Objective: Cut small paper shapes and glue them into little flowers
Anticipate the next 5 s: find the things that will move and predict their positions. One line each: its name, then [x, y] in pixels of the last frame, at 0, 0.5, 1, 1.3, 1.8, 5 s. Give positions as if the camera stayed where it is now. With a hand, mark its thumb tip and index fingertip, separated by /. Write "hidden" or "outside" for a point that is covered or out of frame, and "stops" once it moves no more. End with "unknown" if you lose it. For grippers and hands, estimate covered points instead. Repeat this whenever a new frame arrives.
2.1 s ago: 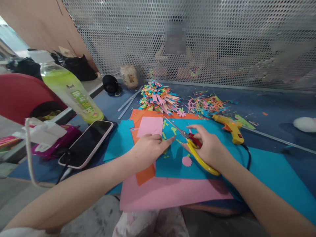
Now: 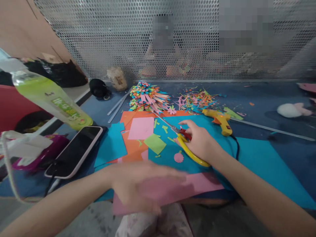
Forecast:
left hand: [157, 212]/[191, 181] outside unknown

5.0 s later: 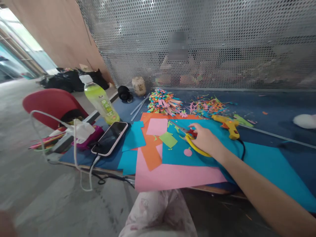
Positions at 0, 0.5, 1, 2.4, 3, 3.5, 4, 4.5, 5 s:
yellow and red handled scissors: [188, 136] [188, 136] [188, 135] [189, 133] [189, 134] [194, 129] stops
green paper square: [168, 140] [168, 140] [168, 140] [168, 140] [171, 136] [164, 131] [156, 126] stops
small pink paper flower: [188, 152] [188, 152] [188, 152] [188, 152] [188, 152] [188, 152] [188, 155] [178, 141] [178, 138]
pink paper square: [157, 126] [157, 126] hidden [159, 127] [162, 123] [166, 120] stops
right hand: [187, 137]/[189, 128] [187, 137]/[188, 128] [188, 136]/[189, 127] [189, 134]/[191, 125] [189, 135]/[191, 126] [193, 130]/[197, 121] stops

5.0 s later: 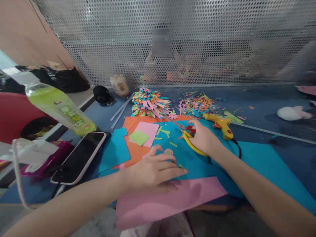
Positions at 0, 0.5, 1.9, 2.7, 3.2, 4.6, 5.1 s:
yellow and red handled scissors: [185, 132] [185, 133] [186, 133] [185, 132] [184, 139] stops
orange paper strip: hidden hidden [133, 124] [146, 117] [149, 117] [152, 118] [159, 124]
left hand: [175, 183]/[184, 170] [179, 204]/[190, 201] [127, 128]/[126, 118] [140, 122]/[141, 121] [145, 124]/[146, 123] [146, 126]/[146, 125] [151, 131]/[153, 130]
right hand: [184, 135]/[188, 124] [184, 135]/[188, 124] [185, 134]/[189, 123] [181, 134]/[186, 120] [178, 144]/[179, 123] [177, 142]/[181, 122] [177, 145]/[179, 124]

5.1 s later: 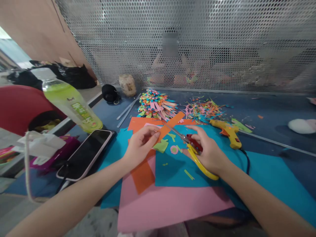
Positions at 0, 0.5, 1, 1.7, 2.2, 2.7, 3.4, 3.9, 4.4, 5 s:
yellow and red handled scissors: [190, 146] [185, 153] [185, 154] [185, 153] [186, 149] [190, 147] [188, 153] [186, 158] stops
orange paper strip: [167, 127] [152, 150] [153, 149] [150, 151] [146, 155] hidden hidden hidden hidden hidden
small orange paper piece: hidden hidden hidden hidden [158, 130] [166, 143] [177, 160] stops
left hand: [159, 134]/[160, 133] [155, 131]/[156, 118] [159, 136]/[161, 126] [159, 135]/[157, 129] [154, 131]/[154, 127] [171, 146]/[174, 144] [177, 162]/[176, 151] [177, 163]/[176, 154] [176, 159]/[176, 153] [176, 161]/[175, 155]
right hand: [183, 151]/[186, 129] [181, 156]/[182, 133] [180, 157]/[180, 135] [182, 156]/[181, 134] [183, 150]/[185, 131] [180, 149]/[185, 130] [177, 159]/[180, 134] [178, 164]/[177, 137] stops

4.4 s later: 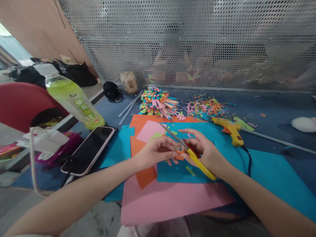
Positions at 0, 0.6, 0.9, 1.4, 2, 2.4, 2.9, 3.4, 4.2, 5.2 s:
yellow and red handled scissors: [190, 152] [189, 153] [189, 153] [191, 152] [193, 149] [193, 150] [189, 155] [188, 157] [191, 151] [196, 143]
small orange paper piece: [180, 157] [179, 157] [180, 157] [181, 159] [181, 157] [179, 152] [178, 155] [178, 157] [175, 152] [177, 145]
left hand: [179, 155]/[178, 149] [179, 157]/[177, 152] [179, 155]/[177, 151] [179, 158]/[177, 148] [180, 153]/[176, 146] [177, 150]/[172, 142] [178, 150]/[178, 142] [180, 154]/[181, 143] [177, 149]/[171, 141] [176, 145]/[173, 145]
right hand: [180, 158]/[181, 133] [180, 160]/[179, 133] [179, 160]/[179, 133] [180, 158]/[179, 136] [182, 157]/[181, 135] [182, 158]/[181, 135] [182, 162]/[178, 137] [181, 163]/[177, 138] [178, 161]/[179, 135] unknown

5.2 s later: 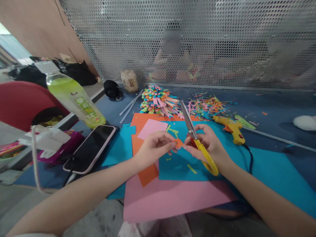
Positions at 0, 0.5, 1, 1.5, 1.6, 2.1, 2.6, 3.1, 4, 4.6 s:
yellow and red handled scissors: [198, 141] [200, 137] [198, 144] [197, 151] [196, 152] [196, 155] [195, 154] [194, 153] stops
small orange paper piece: [179, 144] [173, 138] [171, 132] [161, 126] [162, 128] [168, 134] stops
left hand: [178, 143]/[175, 143] [174, 137]/[171, 138] [172, 135]/[168, 134] [162, 128]/[158, 132] [163, 130]/[159, 134] [171, 137]/[165, 142] [171, 138]/[165, 142] [169, 135]/[164, 140] [168, 133]/[165, 138] [169, 133]/[166, 137]

